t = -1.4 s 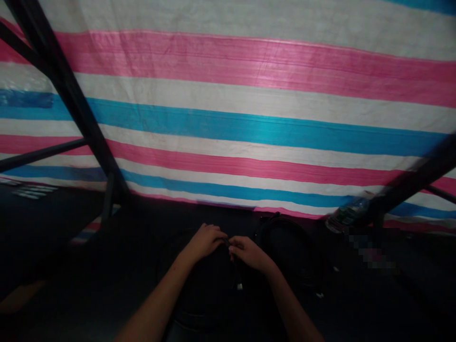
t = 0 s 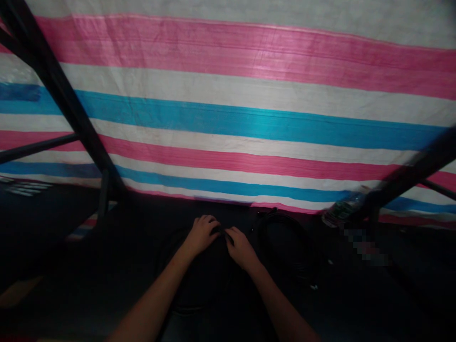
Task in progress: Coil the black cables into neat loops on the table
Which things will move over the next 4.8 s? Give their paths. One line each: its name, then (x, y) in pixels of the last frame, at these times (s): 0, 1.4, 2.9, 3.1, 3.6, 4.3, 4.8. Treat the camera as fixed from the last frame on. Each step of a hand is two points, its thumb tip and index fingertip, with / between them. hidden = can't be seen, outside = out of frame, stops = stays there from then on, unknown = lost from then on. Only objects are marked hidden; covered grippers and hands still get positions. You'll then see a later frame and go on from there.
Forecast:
black cable with silver plugs: (195, 268) (217, 244) (204, 243) (202, 241) (195, 238) (189, 238) (191, 237)
left hand: (217, 234)/(221, 227) (209, 216)/(208, 212) (191, 214)/(191, 210) (190, 216)/(190, 210) (188, 210)/(188, 206) (219, 226)/(222, 227) (216, 222)/(218, 223)
right hand: (226, 240)/(219, 236) (239, 221)/(239, 227) (231, 233)/(226, 224) (231, 233)/(227, 223) (232, 230)/(227, 226) (261, 225)/(264, 228) (263, 224)/(264, 228)

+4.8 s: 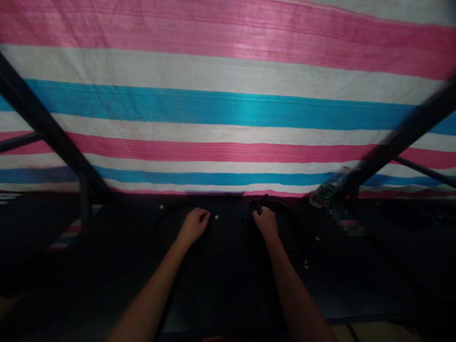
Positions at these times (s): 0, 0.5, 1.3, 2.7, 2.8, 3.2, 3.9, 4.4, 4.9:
flat black cable: hidden (275, 222) (260, 217) (219, 221) (215, 226) (210, 235) (209, 233) (213, 225) (222, 221)
left hand: (209, 214)/(212, 215) (210, 215)/(212, 217) (213, 214)/(216, 216) (187, 198)/(189, 203) (180, 195)/(182, 200) (165, 194)/(168, 199) (140, 207)/(145, 212) (133, 208)/(140, 209) (192, 213)/(193, 216)
right hand: (256, 211)/(257, 215) (257, 210)/(258, 213) (235, 235)/(234, 236) (211, 238)/(214, 243) (210, 241)/(212, 246) (209, 251)/(216, 256) (209, 245)/(217, 252) (218, 233)/(227, 241) (220, 231)/(229, 241)

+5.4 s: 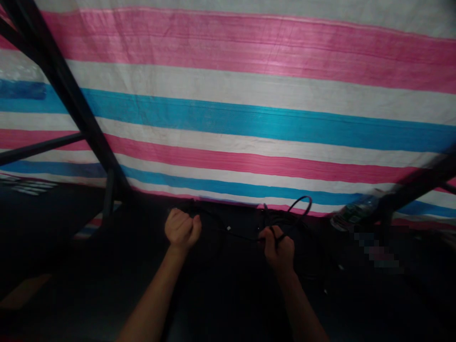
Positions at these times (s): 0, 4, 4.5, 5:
flat black cable: (260, 234) hidden hidden (296, 289)

